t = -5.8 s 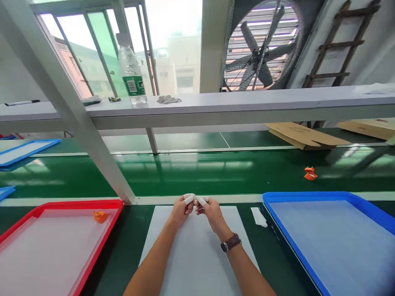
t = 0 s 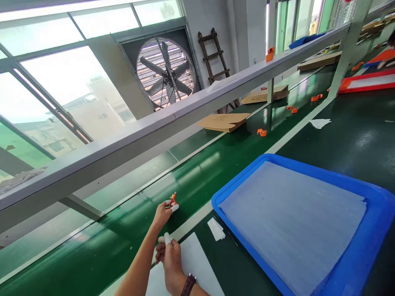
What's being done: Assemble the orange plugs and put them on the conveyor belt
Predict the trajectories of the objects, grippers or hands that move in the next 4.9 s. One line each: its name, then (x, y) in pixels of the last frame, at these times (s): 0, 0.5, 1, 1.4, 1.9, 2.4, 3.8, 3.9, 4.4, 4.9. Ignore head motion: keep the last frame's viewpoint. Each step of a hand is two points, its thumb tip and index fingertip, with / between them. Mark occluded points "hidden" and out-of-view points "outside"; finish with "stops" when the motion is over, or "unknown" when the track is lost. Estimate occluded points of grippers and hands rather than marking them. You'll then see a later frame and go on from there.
orange plug: (173, 200) outside outside outside outside outside outside outside outside outside
left hand: (179, 205)/(176, 203) outside/(134, 278) outside/(128, 284) outside/(129, 287) outside/(131, 288) outside/(135, 289) outside/(136, 287) outside/(137, 287) outside/(131, 288) outside/(137, 289)
right hand: (165, 233)/(160, 242) (138, 269)/(137, 284) (133, 295)/(131, 288) outside/(134, 286) outside/(133, 290) outside/(134, 295) outside/(135, 294) outside/(137, 293) (137, 291)/(138, 280) outside/(136, 295)

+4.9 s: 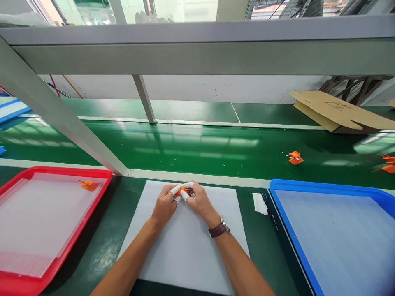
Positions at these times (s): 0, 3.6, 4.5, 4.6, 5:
orange plug: (183, 192) (79, 184) stops
orange plug: (295, 158) (232, 189) (176, 208) (177, 209) (185, 204)
left hand: (178, 194)/(183, 185) (209, 186)/(205, 171) (176, 200)/(178, 191) (177, 201)/(177, 192) (178, 206)/(180, 193)
right hand: (184, 191)/(181, 188) (188, 189)/(189, 192) (181, 206)/(179, 198) (181, 207)/(178, 200) (187, 204)/(183, 198)

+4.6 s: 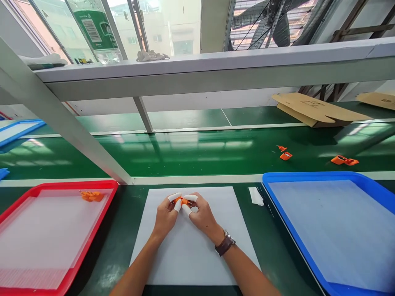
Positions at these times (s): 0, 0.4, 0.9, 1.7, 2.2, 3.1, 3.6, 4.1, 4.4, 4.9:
orange plug: (183, 202) (187, 200) (188, 202) (188, 201) (188, 201) (168, 194) (77, 210) (90, 205) stops
orange plug: (285, 154) (285, 154) (285, 154) (285, 154) (285, 154) (285, 154) (285, 154) (285, 154) (285, 154) (194, 155)
left hand: (181, 201)/(181, 193) (182, 206)/(183, 193) (181, 207)/(184, 196) (182, 207)/(184, 196) (182, 205)/(187, 197) (165, 196)/(167, 192) (85, 208)/(75, 208) unknown
right hand: (186, 206)/(183, 199) (190, 202)/(187, 197) (189, 204)/(185, 200) (190, 202)/(186, 199) (188, 203)/(186, 199) (193, 194)/(189, 201) (190, 199)/(187, 204) (190, 197)/(188, 200) (194, 195)/(192, 199) (191, 208)/(186, 205)

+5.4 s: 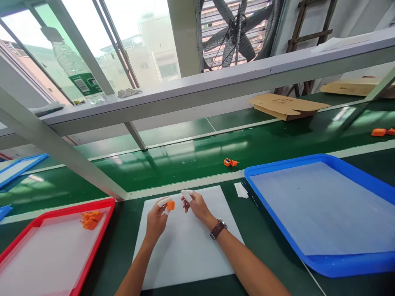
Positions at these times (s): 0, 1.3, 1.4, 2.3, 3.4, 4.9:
orange plug: (170, 206) (172, 205) (172, 205) (98, 209) (80, 229) (80, 229)
orange plug: (230, 163) (230, 163) (230, 163) (230, 163) (180, 174) (171, 206)
left hand: (171, 206)/(171, 199) (174, 214)/(176, 203) (174, 214)/(176, 204) (107, 212)/(96, 210) (179, 178)/(179, 167) (172, 208)/(173, 201)
right hand: (183, 194)/(181, 197) (179, 209)/(176, 206) (179, 208)/(177, 206) (180, 202)/(181, 209) (181, 203)/(180, 204) (176, 208)/(175, 203)

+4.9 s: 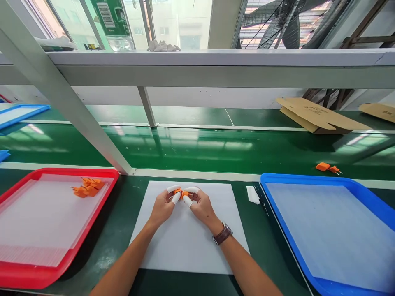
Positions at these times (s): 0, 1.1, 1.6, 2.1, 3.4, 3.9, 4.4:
orange plug: (182, 194) (185, 193) (182, 195) (184, 194) (162, 187) (37, 207) hidden
left hand: (180, 194)/(180, 188) (182, 199)/(183, 188) (180, 201)/(184, 189) (181, 200)/(184, 190) (164, 188)/(161, 179) (60, 192)/(52, 187) unknown

